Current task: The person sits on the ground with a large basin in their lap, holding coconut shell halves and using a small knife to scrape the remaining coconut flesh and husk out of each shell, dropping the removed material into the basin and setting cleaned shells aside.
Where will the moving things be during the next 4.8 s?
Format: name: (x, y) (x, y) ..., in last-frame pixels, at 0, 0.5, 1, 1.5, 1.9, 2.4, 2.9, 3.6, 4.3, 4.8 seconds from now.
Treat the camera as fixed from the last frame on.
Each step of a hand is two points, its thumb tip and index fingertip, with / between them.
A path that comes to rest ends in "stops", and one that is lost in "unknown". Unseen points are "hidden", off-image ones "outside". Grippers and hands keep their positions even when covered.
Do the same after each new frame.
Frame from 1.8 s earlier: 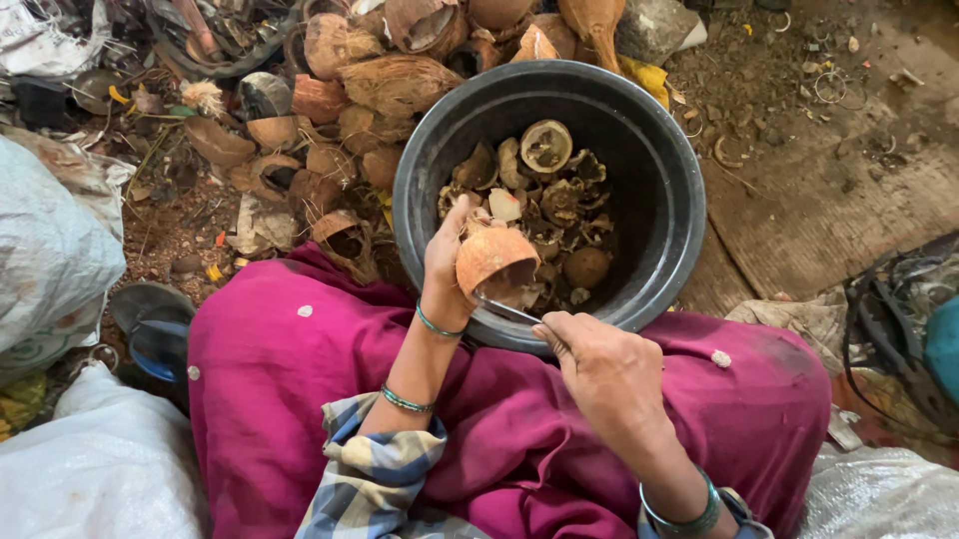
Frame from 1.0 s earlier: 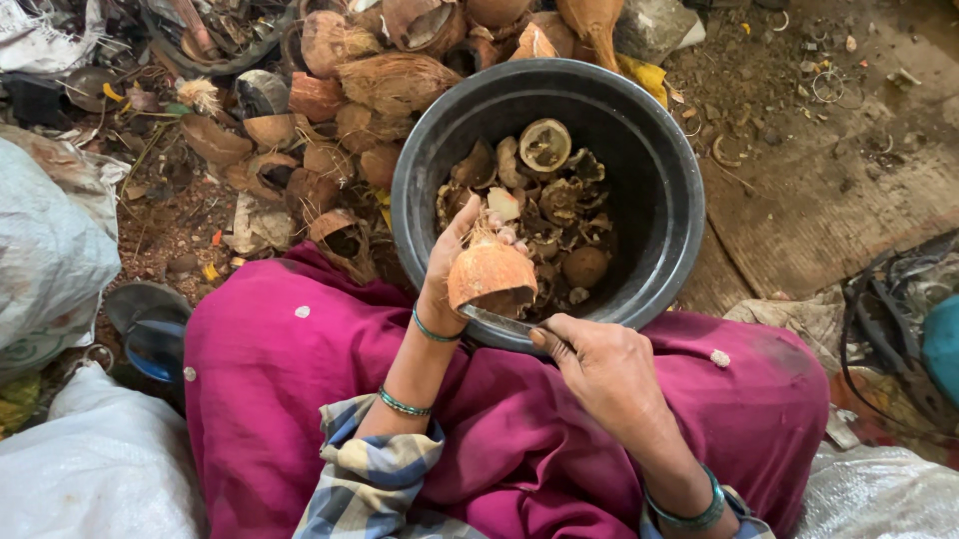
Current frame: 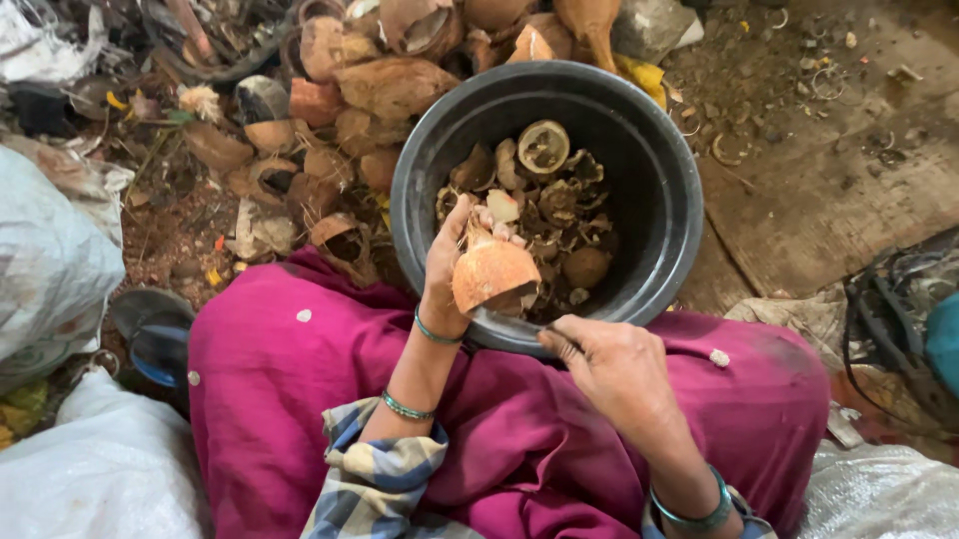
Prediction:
orange-brown coconut shell half: (494, 274) (486, 272) (506, 298) (490, 258) (498, 278) (505, 273) (501, 263) (498, 249) (501, 250) (524, 241)
small metal knife: (520, 329) (514, 327) (528, 339) (532, 301) (524, 322) (534, 315) (536, 307) (552, 276) stops
left hand: (459, 199)/(479, 223) (461, 201)/(479, 226) (494, 218)/(513, 243) (448, 195)/(470, 210) (470, 200)/(490, 223) (467, 202)/(487, 222) (455, 200)/(481, 218) (439, 198)/(469, 209) (449, 199)/(479, 207) (488, 203)/(513, 203)
right hand: (543, 336)/(551, 338) (536, 334)/(550, 337) (544, 348)/(555, 346) (554, 318)/(562, 317) (543, 330)/(552, 330) (554, 325)/(565, 323) (551, 315)/(563, 316) (569, 293)/(577, 290) (572, 295)/(576, 286) (566, 297)/(562, 278)

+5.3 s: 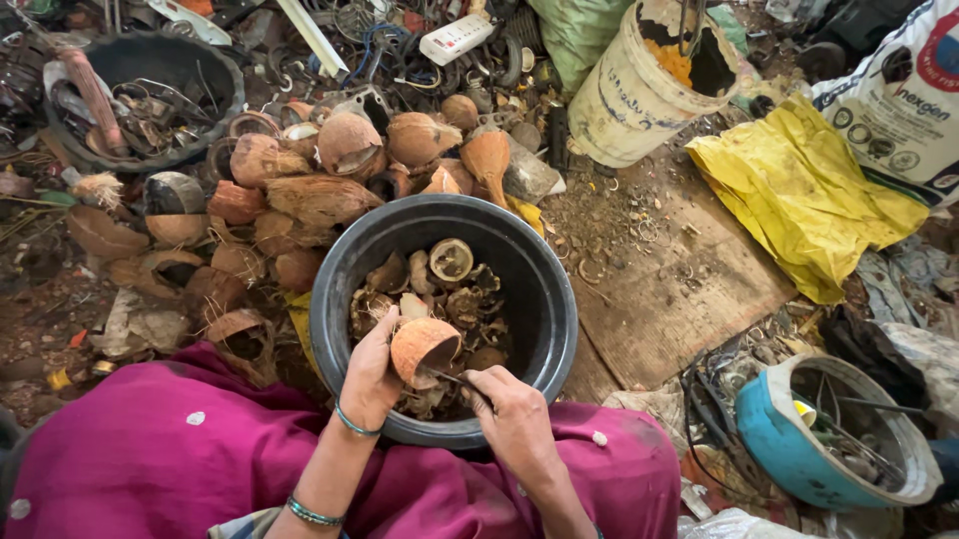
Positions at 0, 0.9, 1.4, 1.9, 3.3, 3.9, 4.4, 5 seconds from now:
orange-brown coconut shell half: (424, 349) (426, 342) (424, 343) (422, 343) (419, 344) (419, 347) (400, 341) (406, 362)
small metal knife: (454, 380) (450, 373) (453, 371) (450, 370) (447, 376) (478, 385) (450, 381) (430, 419)
left hand: (392, 308)/(415, 311) (392, 305)/(418, 307) (391, 301)/(417, 304) (394, 302)/(419, 304) (389, 299)/(414, 304) (385, 301)/(413, 301) (371, 297)/(410, 302) (389, 301)/(413, 321)
right hand: (468, 391)/(467, 374) (465, 387)/(464, 371) (465, 384)/(465, 369) (464, 386)/(464, 370) (459, 389)/(458, 372) (478, 385)/(469, 368) (475, 398)/(480, 388) (448, 428)/(467, 433)

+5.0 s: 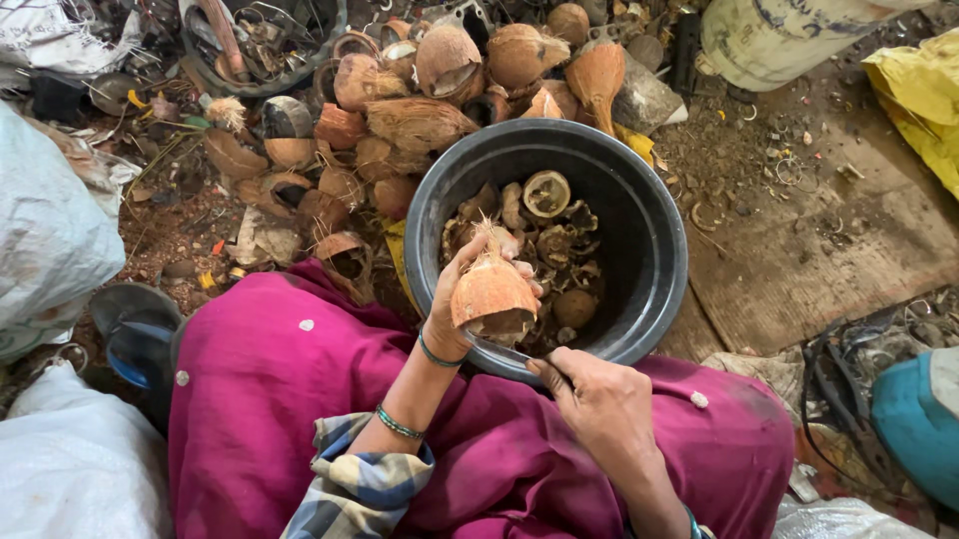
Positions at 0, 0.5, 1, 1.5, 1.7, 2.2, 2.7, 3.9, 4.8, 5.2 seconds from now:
orange-brown coconut shell half: (493, 296) (497, 298) (513, 315) (521, 304) (514, 286) (500, 289) (517, 312) (515, 290) (490, 266) (510, 284)
small metal knife: (514, 355) (516, 350) (533, 360) (540, 344) (539, 333) (517, 345) (539, 356) (549, 327) (537, 303) (539, 320)
left hand: (480, 234)/(503, 256) (482, 235)/(507, 256) (510, 253)/(530, 272) (509, 248)/(520, 248) (481, 236)/(507, 239) (473, 233)/(511, 245) (505, 257)/(518, 257) (472, 241)/(494, 246) (444, 229)/(483, 231) (465, 237)/(495, 242)
right hand: (532, 366)/(551, 373) (541, 361)/(558, 364) (550, 366)/(557, 365) (537, 346)/(564, 361) (545, 343)/(569, 359) (542, 360)/(558, 365) (539, 364)/(558, 373) (559, 331)/(573, 340) (560, 326)/(566, 315) (549, 328)/(556, 329)

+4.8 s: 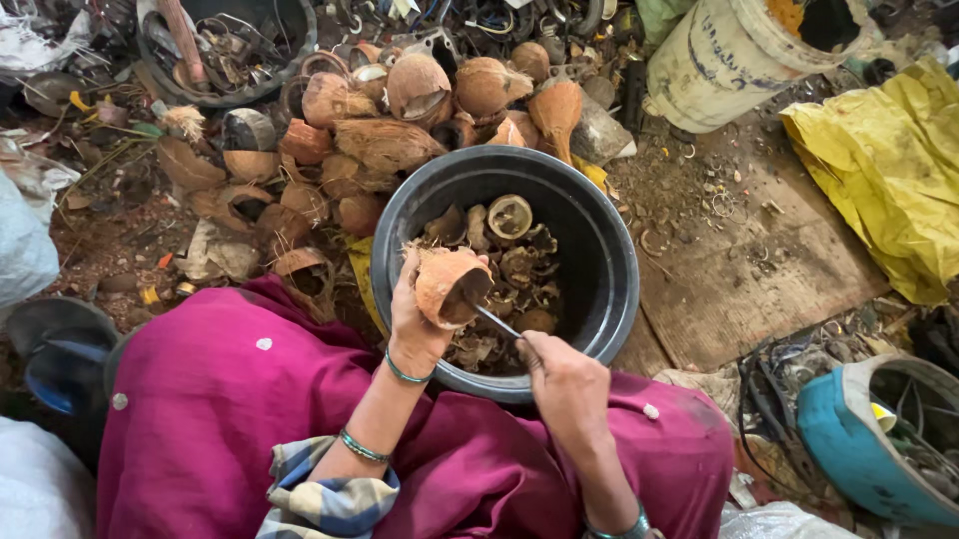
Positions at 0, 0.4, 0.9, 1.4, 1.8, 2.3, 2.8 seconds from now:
orange-brown coconut shell half: (453, 286) (473, 303) (457, 289) (464, 291) (462, 288) (470, 301) (512, 281)
small metal knife: (499, 322) (500, 339) (512, 337) (496, 323) (505, 334) (503, 339) (545, 319)
left hand: (408, 248)/(447, 251) (429, 257)/(459, 262) (405, 256)/(435, 257) (420, 253)/(460, 257) (419, 253)/(455, 254) (426, 254)/(462, 261) (517, 273)/(513, 261)
right hand: (521, 344)/(527, 334) (510, 347)/(516, 348) (538, 348)/(544, 352) (517, 348)/(514, 320) (533, 362)/(525, 337) (524, 361)/(519, 339) (560, 330)/(565, 314)

